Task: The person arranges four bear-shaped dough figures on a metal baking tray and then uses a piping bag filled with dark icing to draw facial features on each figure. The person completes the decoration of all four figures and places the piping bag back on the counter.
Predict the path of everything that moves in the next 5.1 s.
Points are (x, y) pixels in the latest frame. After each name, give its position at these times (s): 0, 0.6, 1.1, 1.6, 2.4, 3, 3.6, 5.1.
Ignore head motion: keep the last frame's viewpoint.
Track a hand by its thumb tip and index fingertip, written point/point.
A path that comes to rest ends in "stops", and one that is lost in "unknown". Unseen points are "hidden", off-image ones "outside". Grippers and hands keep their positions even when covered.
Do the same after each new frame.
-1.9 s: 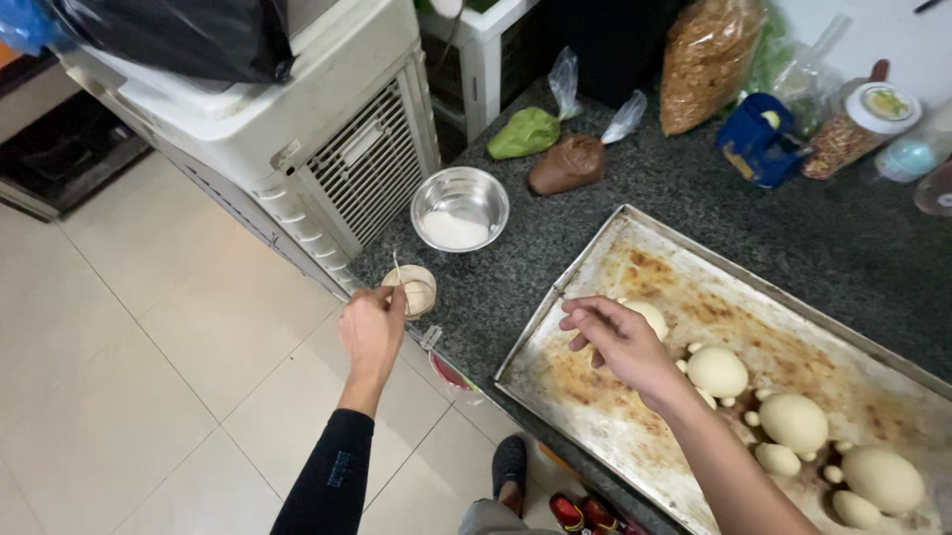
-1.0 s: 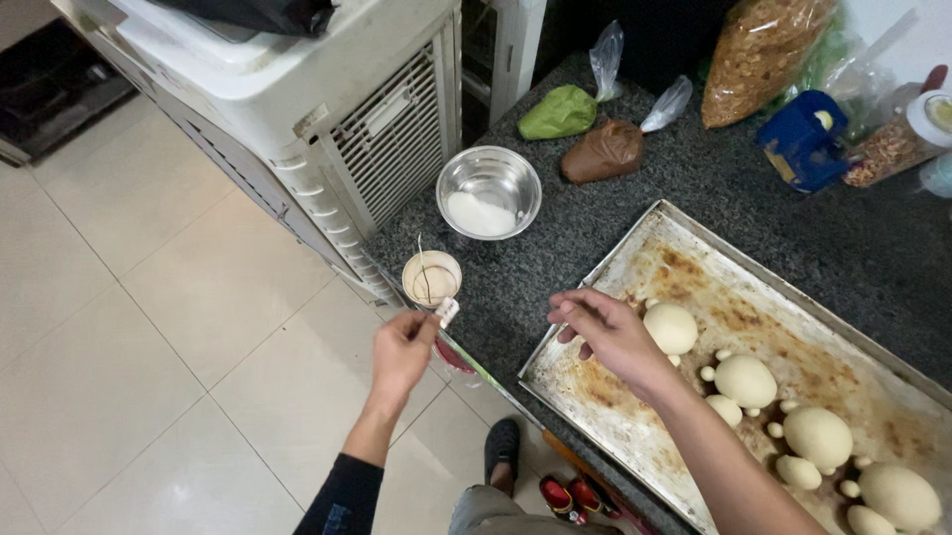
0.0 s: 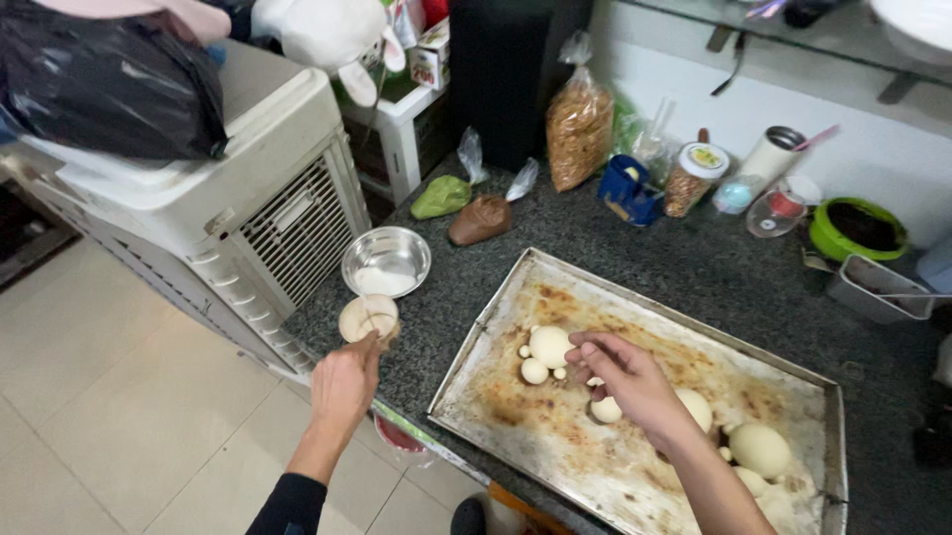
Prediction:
small beige paper cup: (369, 320) (520, 103) outside outside outside outside outside hidden
clear piping bag of dark icing: hidden outside outside outside outside outside (714, 321) (382, 331)
left hand: (377, 346)/(376, 332) (507, 116)/(512, 104) outside outside (891, 345)/(899, 338) (890, 409)/(893, 379) (857, 376)/(872, 374) (391, 309)/(394, 383)
right hand: (587, 348)/(572, 342) (716, 211)/(691, 202) (734, 109)/(710, 107) (777, 158)/(752, 156) outside outside (828, 395)/(787, 379) (500, 455)/(503, 435)

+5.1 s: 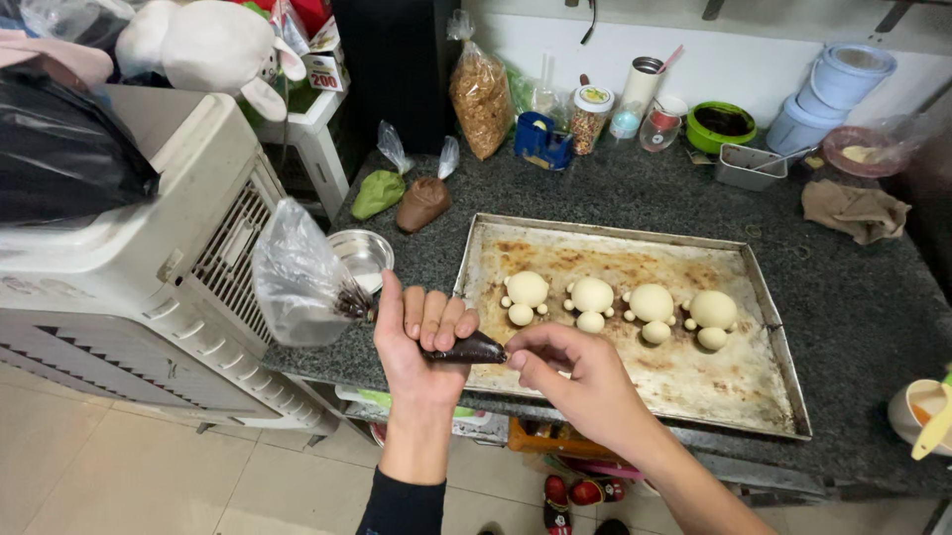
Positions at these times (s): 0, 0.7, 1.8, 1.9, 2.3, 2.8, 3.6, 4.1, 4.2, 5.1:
clear piping bag of dark icing: (372, 309) (370, 318) (422, 327) (444, 325) (495, 341) (515, 348) (503, 361) (393, 343) (392, 340) (451, 343)
left hand: (382, 274)/(406, 333) (384, 284)/(410, 341) (440, 287)/(480, 326) (466, 283)/(504, 316) (575, 295)/(615, 308) (565, 293)/(611, 346) (563, 298)/(599, 293) (412, 290)/(444, 340) (416, 288)/(442, 342) (472, 291)/(516, 338)
right hand: (514, 362)/(509, 349) (516, 372)/(520, 355) (598, 354)/(595, 342) (619, 341)/(614, 334) (653, 328)/(651, 347) (676, 340)/(673, 356) (574, 326)/(578, 331) (553, 344)/(554, 350) (549, 353)/(552, 363) (620, 349)/(610, 340)

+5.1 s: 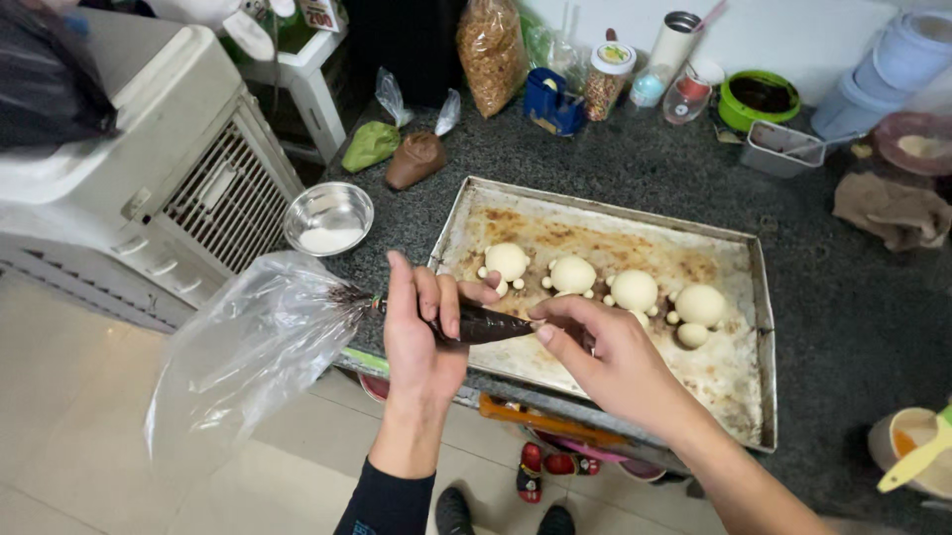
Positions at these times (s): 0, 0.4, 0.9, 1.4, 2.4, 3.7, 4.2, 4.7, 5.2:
clear piping bag of dark icing: (378, 306) (405, 341) (384, 349) (353, 336) (393, 330) stops
left hand: (386, 258)/(426, 312) (402, 288)/(449, 339) (381, 296)/(427, 345) (353, 290)/(392, 331) (375, 298)/(422, 299) (381, 290)/(423, 294) stops
right hand: (542, 332)/(538, 321) (567, 349)/(569, 329) (542, 354)/(545, 333) (529, 343)/(530, 333) (473, 302)/(453, 308) stops

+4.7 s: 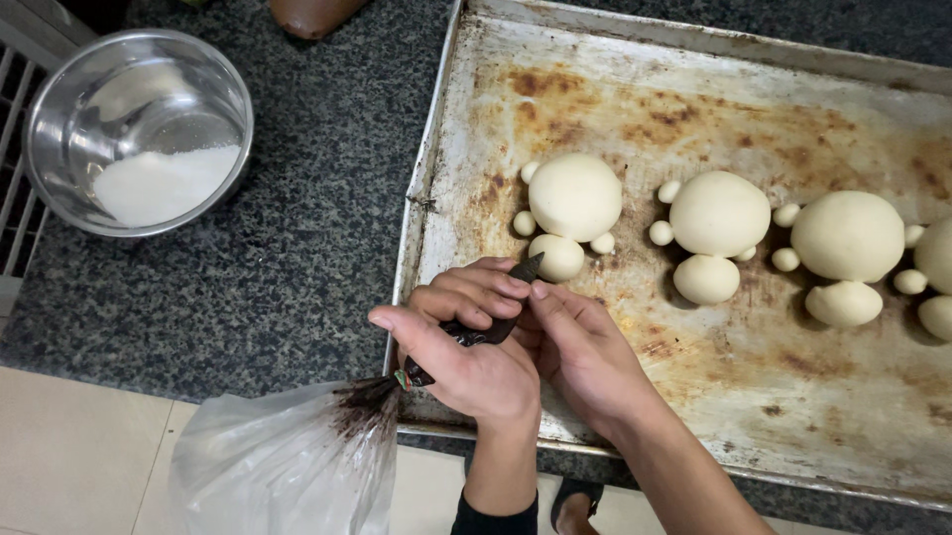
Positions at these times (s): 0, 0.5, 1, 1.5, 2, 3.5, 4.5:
clear piping bag of dark icing: (412, 373) (412, 371) (413, 370) (408, 389) (427, 374) (411, 357) (413, 354)
left hand: (375, 325)/(468, 318) (377, 319)/(469, 318) (378, 316)/(469, 318) (379, 346)/(478, 334) (403, 325)/(493, 321) (392, 303)/(480, 322) (399, 288)/(478, 318)
right hand: (541, 290)/(507, 296) (541, 289)/(507, 298) (540, 290)/(508, 301) (553, 295)/(515, 303) (565, 291)/(526, 293) (553, 306)/(512, 317) (548, 301)/(508, 321)

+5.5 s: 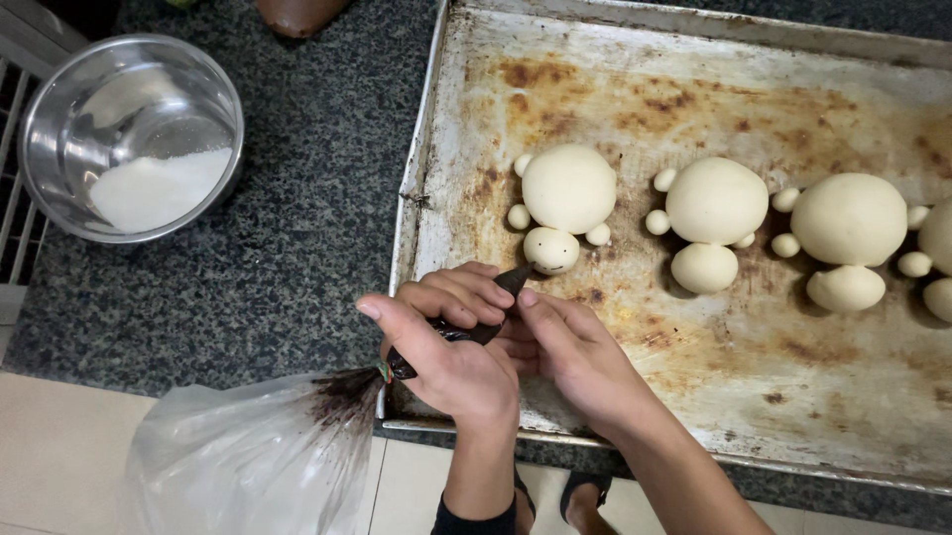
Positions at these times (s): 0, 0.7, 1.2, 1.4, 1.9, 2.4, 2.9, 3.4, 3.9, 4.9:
clear piping bag of dark icing: (397, 366) (388, 370) (386, 326) (392, 318) (393, 314) (384, 338) (443, 328) (461, 320) (459, 323) (652, 449)
left hand: (362, 313)/(450, 317) (348, 327)/(448, 319) (355, 276)/(451, 281) (362, 262)/(460, 276) (364, 253)/(460, 275) (359, 282)/(460, 290) (448, 258)/(524, 290) (475, 248)/(538, 287) (469, 249)/(536, 289) (730, 444)/(770, 399)
right hand: (530, 297)/(495, 316) (532, 296)/(496, 309) (528, 272)/(489, 277) (530, 265)/(490, 275) (529, 264)/(490, 270) (542, 281)/(504, 293) (558, 282)/(516, 280) (556, 286)/(518, 275) (553, 283)/(515, 287) (725, 337)/(676, 336)

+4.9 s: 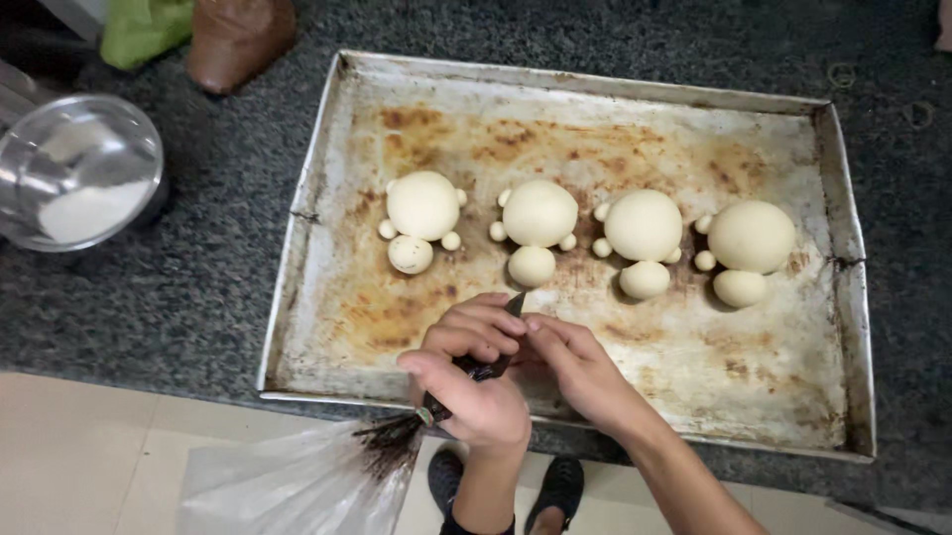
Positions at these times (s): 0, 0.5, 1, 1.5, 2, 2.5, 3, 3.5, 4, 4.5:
clear piping bag of dark icing: (431, 410) (460, 394) (470, 385) (469, 375) (461, 393) (471, 373) (475, 366) (428, 396) (442, 366) (452, 358)
left hand: (405, 372)/(480, 352) (441, 352)/(504, 327) (452, 339)/(513, 319) (455, 322)/(513, 313) (442, 342)/(512, 328) (460, 317)/(522, 314) (467, 310)/(524, 313) (411, 350)/(488, 338) (428, 317)/(495, 318) (441, 306)/(503, 313)
right hand: (535, 328)/(507, 332) (536, 303)/(512, 306) (540, 293)/(515, 305) (538, 291)/(511, 306) (551, 301)/(527, 306) (554, 295)/(529, 293) (553, 296)/(527, 298) (536, 311)/(505, 326) (545, 302)/(516, 313) (548, 303)/(519, 312)

